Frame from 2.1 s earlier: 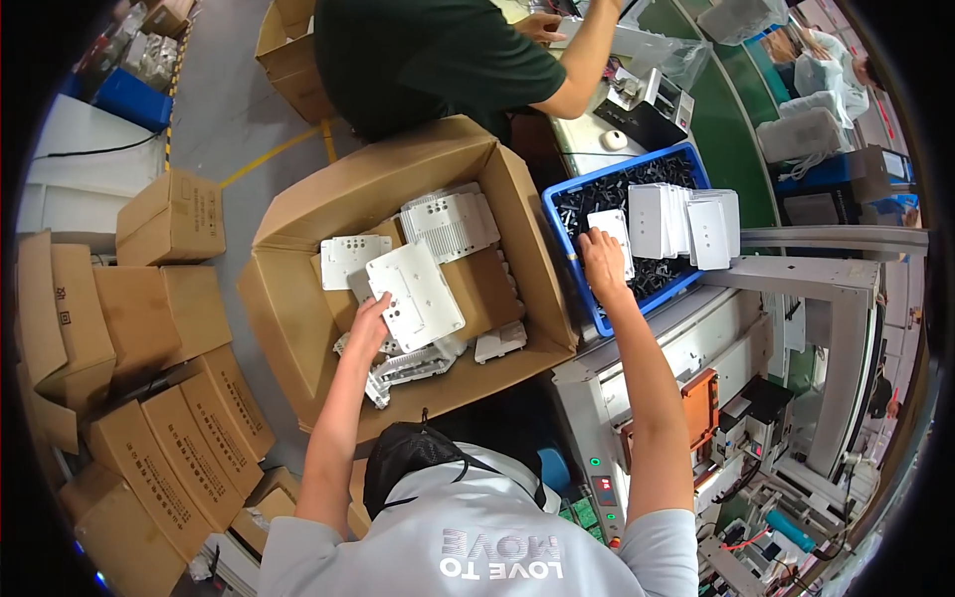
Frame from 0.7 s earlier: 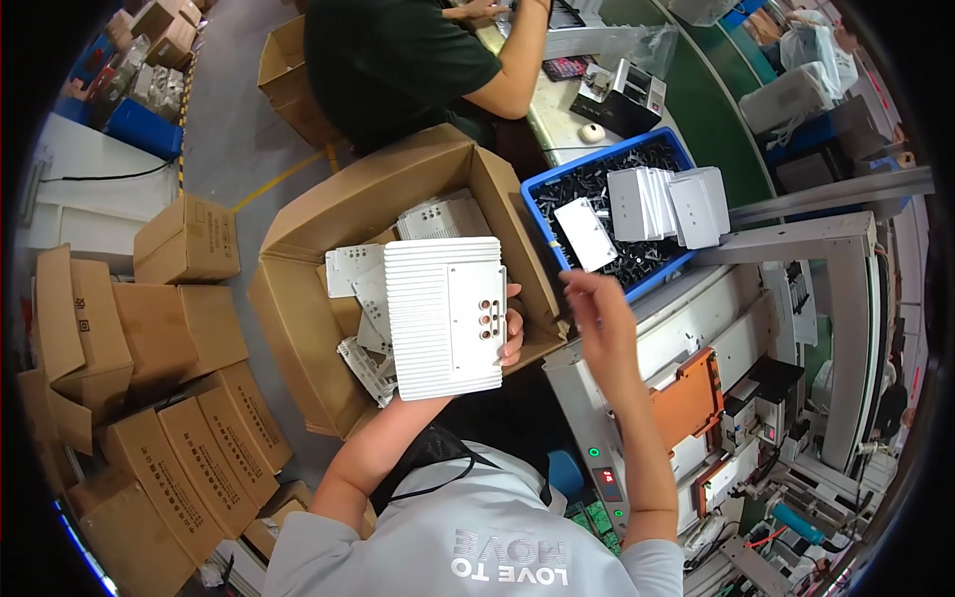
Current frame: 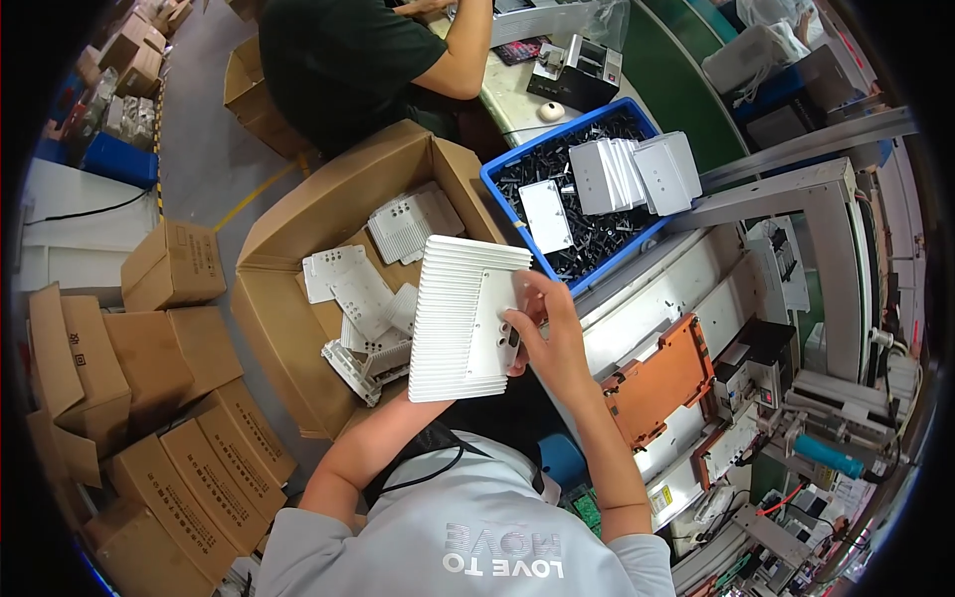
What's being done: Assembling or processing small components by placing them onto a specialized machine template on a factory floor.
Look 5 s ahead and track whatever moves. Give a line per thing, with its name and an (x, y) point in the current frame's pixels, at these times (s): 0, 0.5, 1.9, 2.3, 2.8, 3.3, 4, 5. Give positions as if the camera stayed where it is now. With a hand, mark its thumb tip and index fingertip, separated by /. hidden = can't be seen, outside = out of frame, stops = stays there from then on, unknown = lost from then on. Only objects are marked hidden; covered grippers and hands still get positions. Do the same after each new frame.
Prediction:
white ribbed housing: (466, 318) (478, 293) (515, 315) (597, 355) (676, 440) (676, 386) (668, 379) (686, 368)
small white cover plate: (546, 216) (546, 216) (541, 327) (591, 362) hidden hidden hidden hidden
left hand: (463, 294)/(521, 302) (446, 286)/(468, 280) (490, 292)/(498, 281) (551, 347)/(551, 323) (611, 414)/(637, 434) (640, 425)/(669, 401) (626, 409)/(657, 392) (631, 416)/(654, 400)
right hand: (509, 317)/(523, 275) (522, 299)/(533, 285) (559, 354)/(556, 346) (599, 400)/(597, 382) (687, 443)/(672, 425) (667, 413)/(669, 401) (701, 374)/(704, 362) (615, 443)/(629, 434)

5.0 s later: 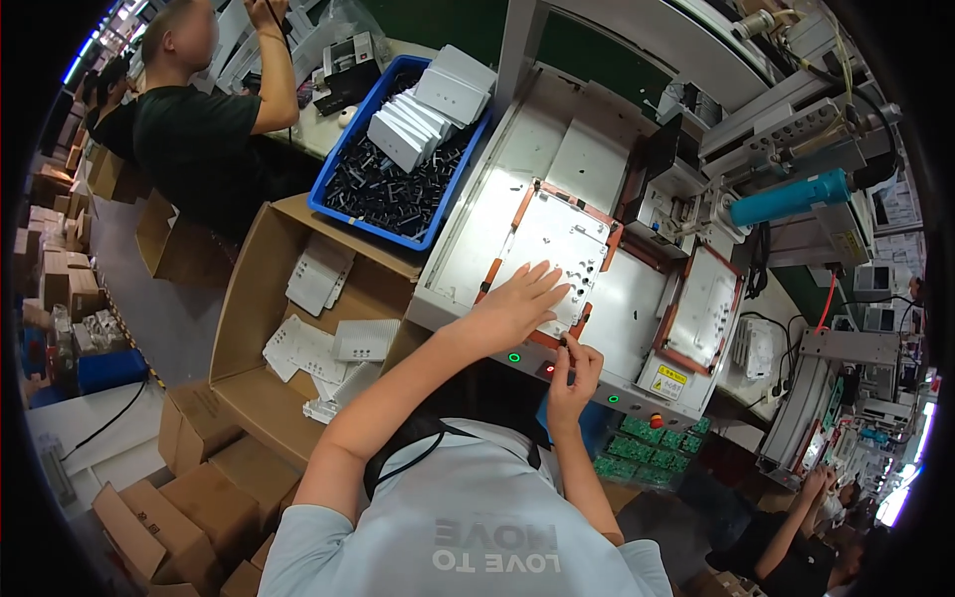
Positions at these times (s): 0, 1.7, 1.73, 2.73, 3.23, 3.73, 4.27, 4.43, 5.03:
white ribbed housing: hidden (315, 295) (319, 299) (345, 325) (351, 287) (356, 284) (340, 299) (338, 306) (341, 308)
left hand: (551, 318)/(565, 287) (278, 314)/(293, 301) (270, 316)/(288, 306) (310, 317)/(319, 306) (319, 279)/(325, 265) (332, 287)/(334, 270) (306, 300)/(312, 289) (304, 307)/(312, 297) (304, 295)/(318, 288)
right hand: (560, 353)/(569, 336) (372, 332)/(333, 305) (375, 330)/(335, 307) (401, 196)/(403, 192) (371, 241)/(377, 235) (397, 262)/(400, 252) (390, 184)/(394, 163) (401, 160)/(398, 130) (411, 164)/(407, 117)

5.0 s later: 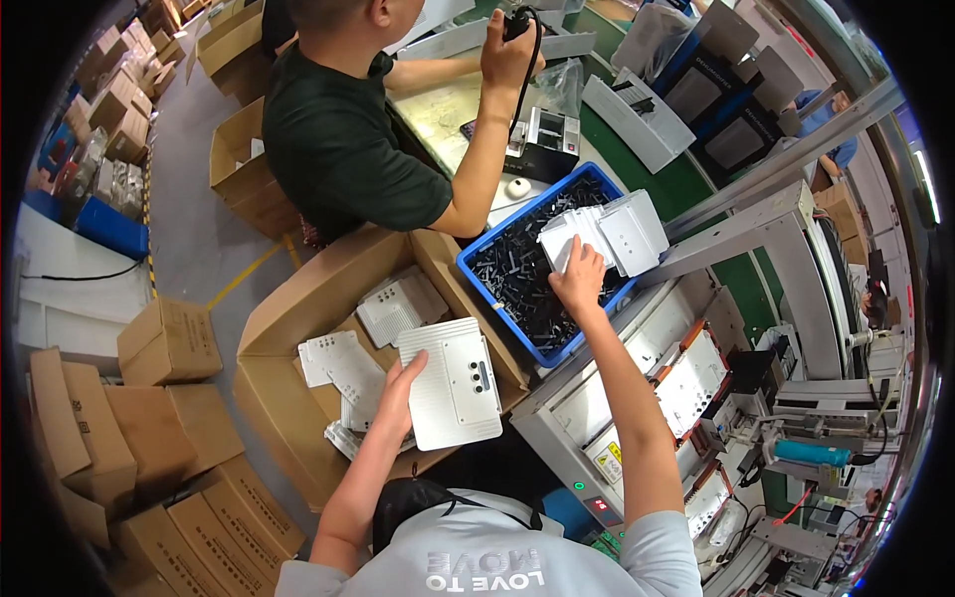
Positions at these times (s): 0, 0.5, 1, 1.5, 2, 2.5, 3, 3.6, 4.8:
white ribbed housing: (449, 384) (477, 402) (543, 472) (572, 473) (615, 505) (628, 520) (641, 521) (674, 513) (700, 519)
white ribbed housing: (706, 501) (706, 501) (706, 501) (706, 501) (706, 501) (706, 501) (704, 509) (717, 522) (728, 524)
small white cover plate: (566, 243) (540, 321) (562, 498) (578, 475) (615, 510) (627, 524) (639, 525) (674, 518) hidden
left hand: (420, 354)/(427, 349) (468, 363)/(473, 354) (572, 442)/(575, 421) (571, 428)/(575, 423) (620, 464)/(617, 460) (631, 485)/(628, 480) (648, 487)/(644, 482) (679, 484)/(671, 478) (661, 513)/(684, 526)
right hand: (555, 273)/(578, 233) (560, 358)/(560, 298) (570, 510)/(541, 495) (692, 510)/(707, 498) (674, 535)/(669, 534) (716, 490)/(717, 489) (700, 514)/(700, 517) (714, 538)/(703, 546) (707, 532)/(710, 517)

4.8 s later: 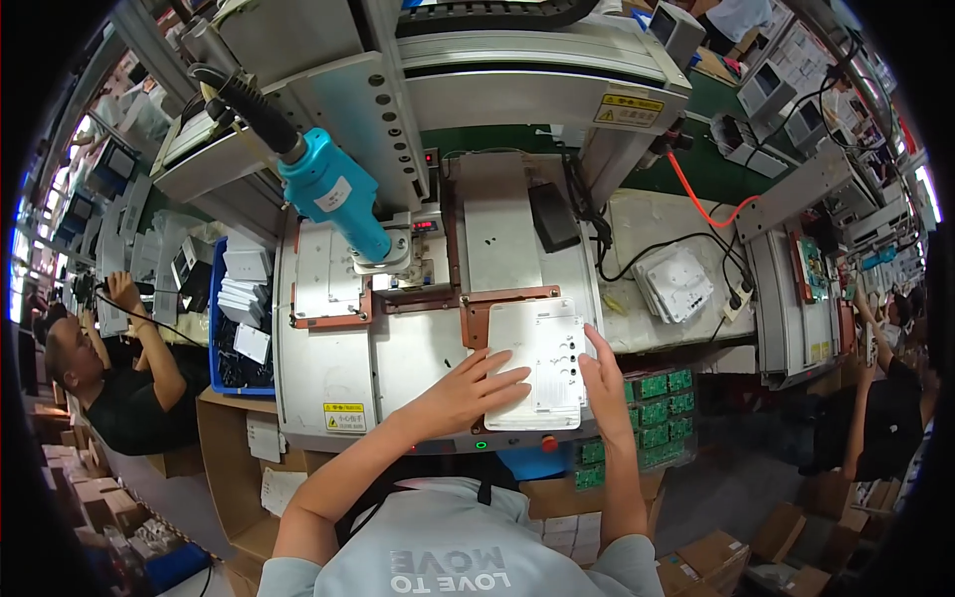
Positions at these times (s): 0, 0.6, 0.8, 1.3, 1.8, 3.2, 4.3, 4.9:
white ribbed housing: (533, 364) (512, 360) (517, 359) (490, 340) stops
white ribbed housing: hidden hidden hidden hidden hidden (349, 496) (345, 495) (253, 442)
left hand: (484, 398)/(527, 387) (516, 410)/(527, 364) (517, 409)/(530, 363) (419, 410)/(422, 381) (278, 451)/(280, 442) (347, 505)/(340, 497) (342, 509)/(338, 502) (260, 477)/(256, 464)
right hand: (583, 357)/(582, 332) (574, 335)/(574, 325) (563, 299)/(559, 288) (577, 382)/(587, 368) (582, 405)/(578, 394) (544, 433)/(551, 433) (400, 420)/(413, 402) (394, 354)/(413, 336)

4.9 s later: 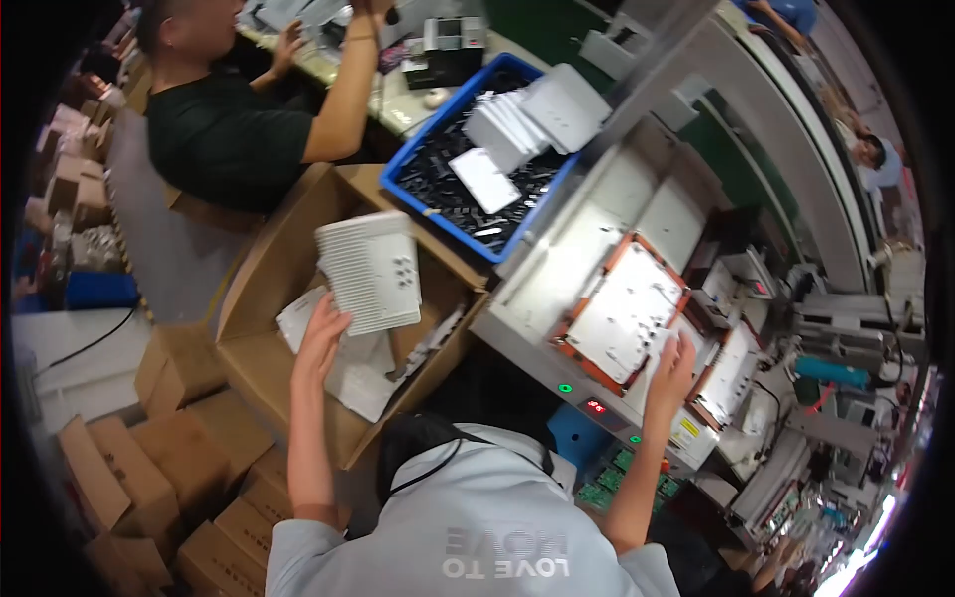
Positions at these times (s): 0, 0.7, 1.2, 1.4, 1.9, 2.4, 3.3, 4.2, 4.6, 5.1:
white ribbed housing: (369, 272) (386, 283) (363, 314) (365, 312) (370, 280) (373, 282) (374, 319) (372, 294) (361, 292) (368, 279)
small white cover plate: (485, 179) (485, 179) (485, 179) (485, 179) (485, 179) (485, 179) (485, 179) (485, 179) (476, 173) (417, 245)
left hand: (347, 316)/(348, 296) (370, 338)/(366, 294) (353, 347)/(320, 311) (356, 353)/(330, 323) (365, 331)/(338, 302) (350, 323)/(358, 298) (322, 314)/(378, 312) (360, 326)/(341, 295) (354, 320)/(336, 294) (363, 311)/(340, 281)
right hand: (669, 338)/(675, 331) (660, 266)/(667, 254) (481, 226)/(479, 221) (493, 235)/(488, 226) (406, 261)/(417, 252) (428, 254)/(434, 243) (425, 290)/(425, 281) (407, 266)/(420, 258) (492, 203)/(494, 180) (465, 247)/(464, 232)

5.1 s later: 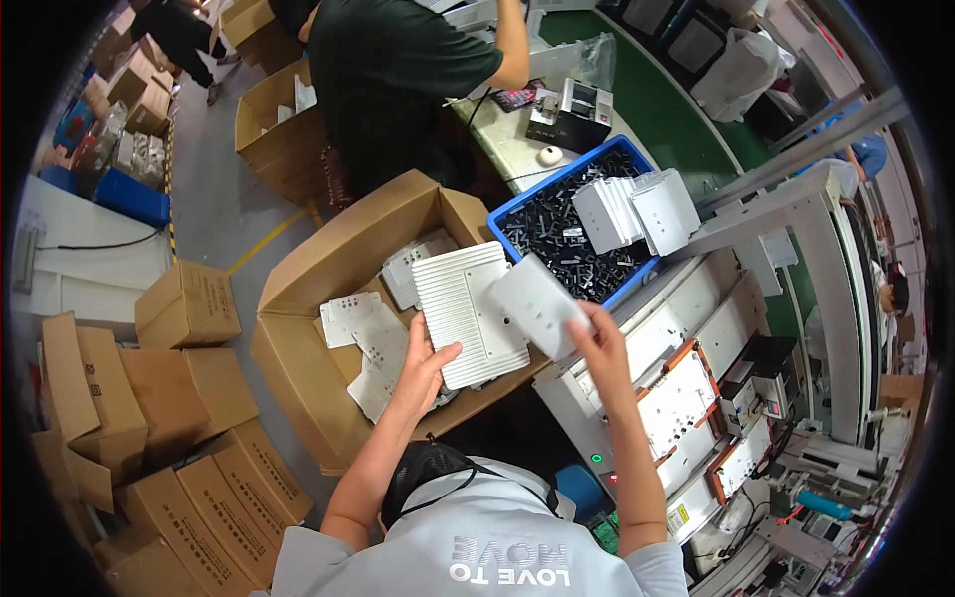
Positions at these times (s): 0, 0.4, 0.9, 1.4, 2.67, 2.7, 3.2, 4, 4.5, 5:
white ribbed housing: (671, 406) (671, 406) (671, 406) (671, 406) (671, 406) (672, 405) (694, 527) (741, 517) stops
white ribbed housing: (470, 315) (530, 356) (584, 401) (630, 465) (538, 391) (538, 391) (570, 364) (638, 419) (672, 425) (661, 399)
small white cover plate: (540, 306) (589, 387) (640, 429) hidden hidden hidden hidden hidden hidden hidden
left hand: (458, 344)/(439, 306) (503, 378)/(496, 326) (553, 433)/(544, 375) (602, 459)/(628, 455) (529, 409)/(528, 376) (528, 406)/(528, 374) (561, 376)/(563, 344) (637, 430)/(637, 388) (672, 430)/(674, 380) (651, 441)/(675, 405)
right hand: (575, 320)/(575, 306) (588, 353)/(595, 335) (616, 409)/(662, 390) (669, 476)/(677, 439) (655, 422)/(670, 427) (657, 420)/(671, 425) (692, 547)/(695, 537) (731, 522)/(736, 521) (694, 454)/(682, 451) (684, 426)/(673, 432)

